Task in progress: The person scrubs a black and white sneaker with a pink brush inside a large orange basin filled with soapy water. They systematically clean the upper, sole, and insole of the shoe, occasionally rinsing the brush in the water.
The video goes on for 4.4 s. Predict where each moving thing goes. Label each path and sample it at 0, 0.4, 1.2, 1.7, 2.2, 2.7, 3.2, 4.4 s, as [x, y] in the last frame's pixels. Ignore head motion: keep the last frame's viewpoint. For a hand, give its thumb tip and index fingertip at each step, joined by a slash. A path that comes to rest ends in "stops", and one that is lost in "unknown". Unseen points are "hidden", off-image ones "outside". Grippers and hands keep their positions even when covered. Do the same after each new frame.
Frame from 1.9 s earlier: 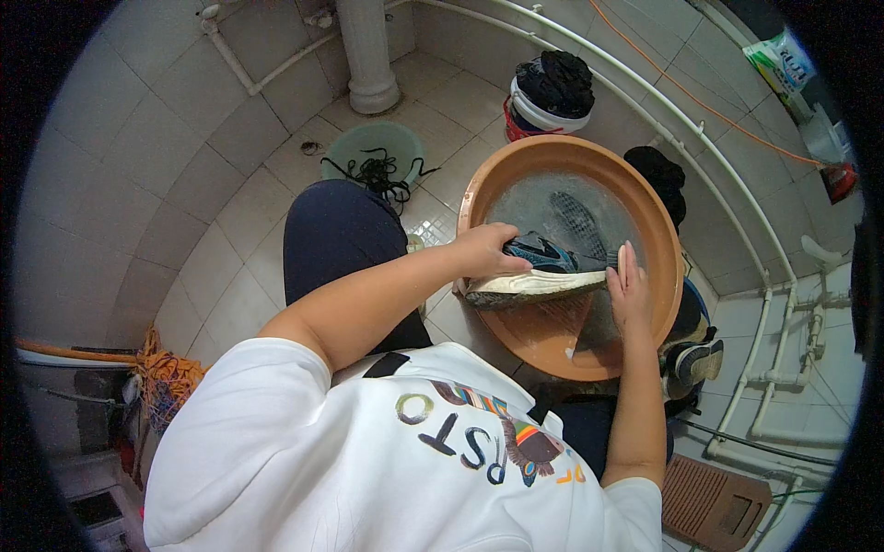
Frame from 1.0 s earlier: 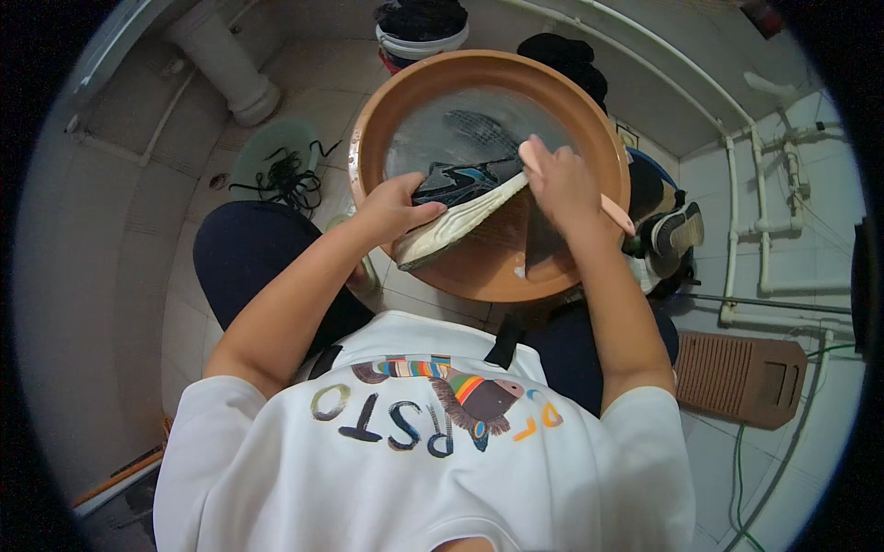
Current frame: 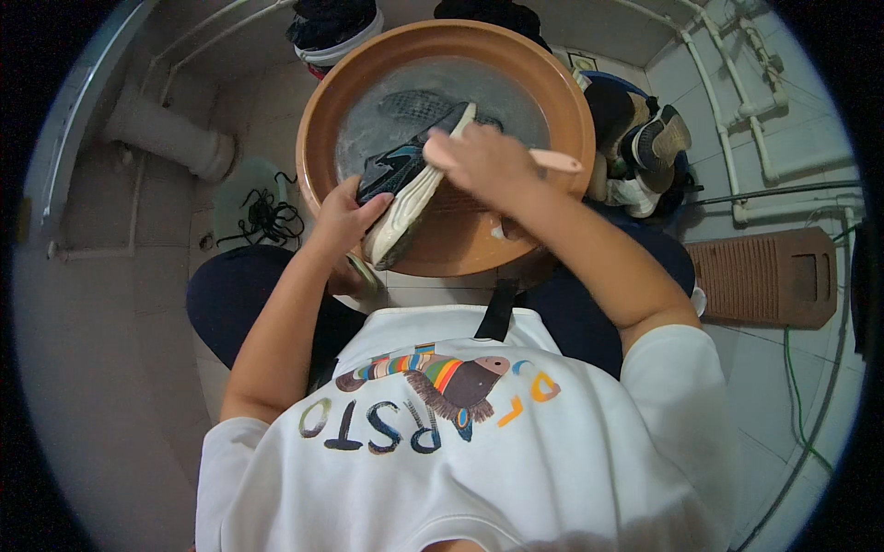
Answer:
black and white sneaker: [410, 177] [411, 174] [418, 177] [425, 175] [425, 170] [414, 192] [396, 107] [392, 133]
pink scrubbing brush: [490, 156] [503, 145] [465, 159] [485, 172] [488, 162] [437, 161] [470, 77] [488, 106]
left hand: [390, 197]/[384, 190] [393, 196]/[385, 191] [407, 197]/[398, 190] [413, 199]/[403, 196] [421, 198]/[404, 202] [391, 171]/[413, 182] [391, 90]/[415, 86] [437, 128]/[451, 132]
right hand: [453, 167]/[435, 133] [466, 155]/[451, 121] [442, 187]/[472, 112] [449, 174]/[489, 128] [450, 157]/[489, 120] [426, 172]/[429, 124] [459, 93]/[452, 39] [480, 119]/[481, 80]

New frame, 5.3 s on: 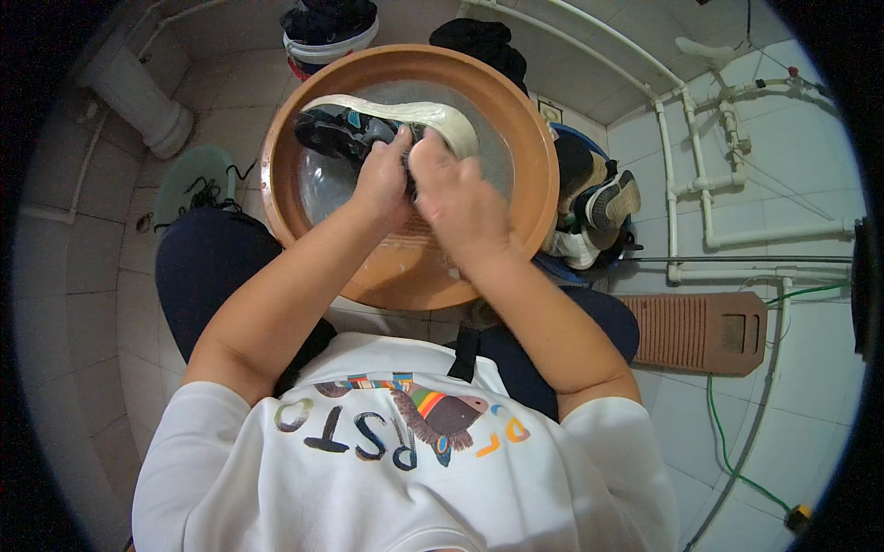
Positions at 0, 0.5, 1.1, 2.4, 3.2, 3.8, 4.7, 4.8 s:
black and white sneaker: [384, 127] [409, 131] [422, 141] [367, 132] [366, 133] [363, 142] [384, 126] [387, 130]
pink scrubbing brush: [428, 163] [484, 130] [497, 148] hidden [494, 181] [489, 167] [465, 135] [416, 133]
left hand: [405, 125]/[416, 132] [402, 111]/[420, 115] [430, 146]/[430, 157] [372, 168]/[338, 137] [359, 133]/[347, 115] [358, 133]/[348, 135] [369, 158]/[351, 126] [368, 158]/[360, 121]
right hand: [441, 181]/[441, 136] [479, 150]/[491, 105] [488, 155]/[510, 123] [472, 192]/[484, 172] [474, 165]/[480, 163] [474, 157]/[500, 137] [446, 138]/[468, 111] [411, 152]/[421, 109]

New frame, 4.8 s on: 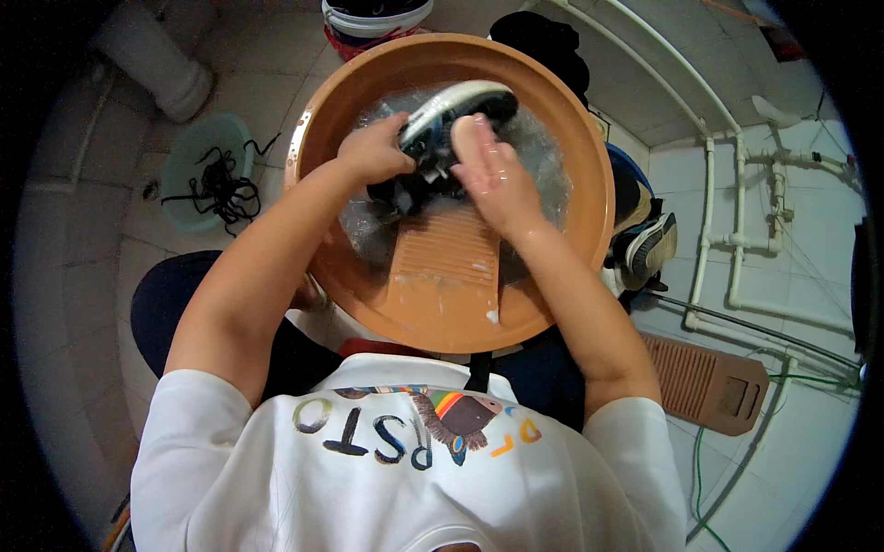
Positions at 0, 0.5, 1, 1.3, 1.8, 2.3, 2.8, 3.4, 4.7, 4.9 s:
black and white sneaker: [435, 135] [441, 187] [446, 185] [445, 182] [438, 187] [445, 183] [448, 179] [446, 181] [452, 196] [454, 194]
pink scrubbing brush: [471, 149] [466, 156] [520, 135] [530, 177] [438, 157] [506, 130] [525, 153] [532, 163] [539, 197] [540, 188]
left hand: [410, 166]/[405, 118] [424, 207]/[424, 155] [419, 195]/[415, 151] [421, 191]/[412, 149] [420, 191]/[413, 154] [415, 191]/[413, 152] [421, 192]/[406, 149] [420, 169]/[416, 148] [443, 200]/[419, 180] [444, 201]/[419, 180]
right hand: [462, 171]/[480, 122] [462, 173]/[475, 135] [505, 135]/[526, 122] [523, 174]/[539, 166] [451, 156]/[460, 135] [493, 137]/[510, 123] [512, 151]/[524, 142] [525, 160]/[544, 146] [529, 182]/[545, 173] [530, 165]/[544, 157]

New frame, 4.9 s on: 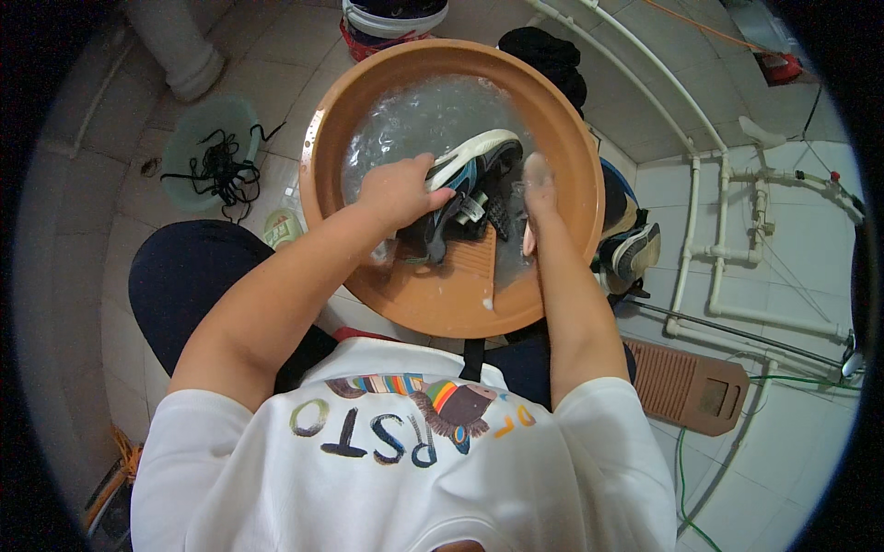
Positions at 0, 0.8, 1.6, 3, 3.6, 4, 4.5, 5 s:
black and white sneaker: [459, 186] [444, 192] [446, 185] [428, 188] [440, 200] stops
pink scrubbing brush: [533, 190] [502, 145] [525, 180] [453, 160] [513, 160] [499, 161] [454, 152] [474, 137]
left hand: [450, 192]/[426, 172] [432, 221]/[429, 164] [431, 212]/[425, 164] [410, 189]/[412, 164] [432, 203]/[446, 174] [432, 173]/[448, 174] [426, 181]/[447, 177] [421, 181]/[438, 178]
right hand: [526, 169]/[538, 162] [484, 150]/[498, 124] [510, 172]/[524, 161] [467, 176]/[471, 151] [503, 172]/[513, 162] [497, 174]/[504, 155] [469, 162]/[469, 145] [473, 151]/[479, 137]

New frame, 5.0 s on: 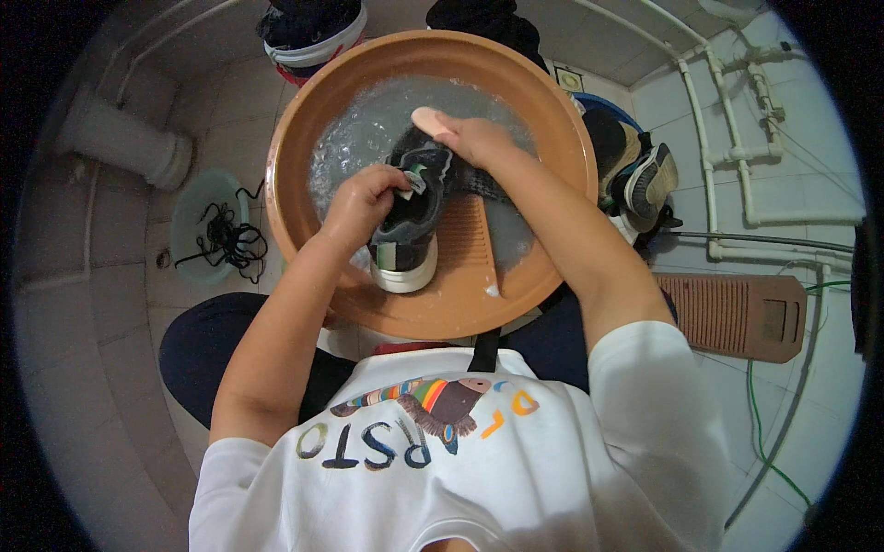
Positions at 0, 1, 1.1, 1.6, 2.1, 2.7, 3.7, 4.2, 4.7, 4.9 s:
black and white sneaker: [413, 204] [418, 205] [422, 200] [417, 196] [407, 195] [399, 200] [397, 170] [381, 141] [398, 133] [390, 150]
pink scrubbing brush: [435, 124] [418, 169] [445, 134] [454, 111] [444, 141] [432, 156] [484, 160] [481, 160] [508, 164] [499, 179]
left hand: [386, 192]/[401, 183] [426, 244]/[416, 239] [426, 242]/[416, 237] [419, 239]/[410, 232] [402, 223]/[392, 213] [392, 221]/[390, 204] [360, 184]/[367, 194] [393, 177]/[357, 140] [393, 166]/[354, 142] [387, 202]/[352, 163]
right hand: [439, 139]/[442, 122] [436, 178]/[433, 157] [447, 155]/[450, 135] [456, 127]/[461, 106] [446, 163]/[450, 143] [441, 175]/[446, 154] [471, 166]/[479, 137] [476, 172]/[486, 146] [507, 177]/[511, 149] [494, 191]/[504, 159]

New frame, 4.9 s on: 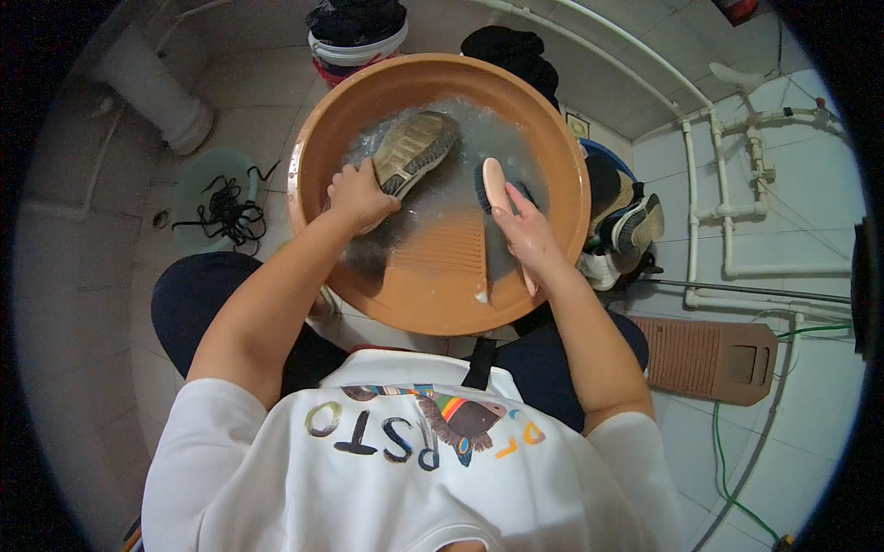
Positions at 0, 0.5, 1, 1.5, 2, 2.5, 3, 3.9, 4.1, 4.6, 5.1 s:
black and white sneaker: [405, 159] [417, 204] [410, 208] [413, 205] [412, 204] [413, 202] [408, 202] [406, 198] [412, 196] [405, 196] [392, 198]
pink scrubbing brush: [500, 200] [489, 164] [434, 190] [506, 182] [454, 149] [496, 163] [412, 199] [488, 164] [510, 184] [462, 158] [444, 165]
left hand: [394, 205]/[368, 164] [402, 252]/[393, 192] [397, 250]/[386, 195] [399, 247]/[387, 192] [402, 244]/[387, 196] [404, 249]/[389, 193] [399, 241]/[381, 194] [398, 239]/[380, 190] [397, 241]/[382, 190] [394, 247]/[359, 182] [381, 231]/[365, 192]
right hand: [495, 210]/[507, 184] [475, 181]/[482, 163] [451, 198]/[454, 181] [500, 187]/[504, 181] [447, 168]/[461, 168] [498, 176]/[505, 164] [433, 213]/[435, 192] [487, 179]/[497, 168] [498, 177]/[507, 176] [462, 169]/[480, 170] [452, 175]/[454, 156]

